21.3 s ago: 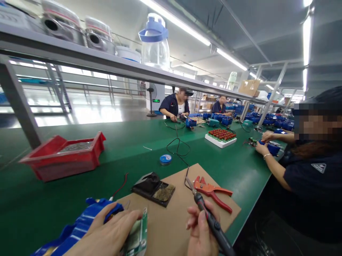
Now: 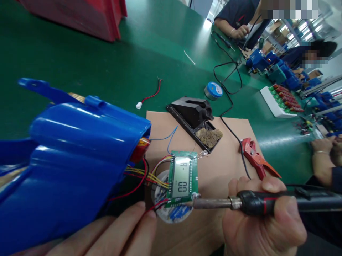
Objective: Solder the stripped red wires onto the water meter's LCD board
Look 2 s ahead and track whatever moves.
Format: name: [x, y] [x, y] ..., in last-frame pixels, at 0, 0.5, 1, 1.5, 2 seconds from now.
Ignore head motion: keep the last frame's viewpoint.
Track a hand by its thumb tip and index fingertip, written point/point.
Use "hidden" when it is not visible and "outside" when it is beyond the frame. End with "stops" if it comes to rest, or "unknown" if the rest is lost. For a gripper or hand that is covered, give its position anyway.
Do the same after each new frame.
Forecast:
black and red soldering iron: [262, 203] [268, 205] [291, 202] [294, 200] [299, 201]
red and black wire pair: hidden hidden [153, 203] [163, 205] [159, 218]
right hand: [288, 203]/[264, 194] [303, 207]/[276, 199] [331, 211]/[293, 196] [337, 209]/[291, 192] outside/[297, 193]

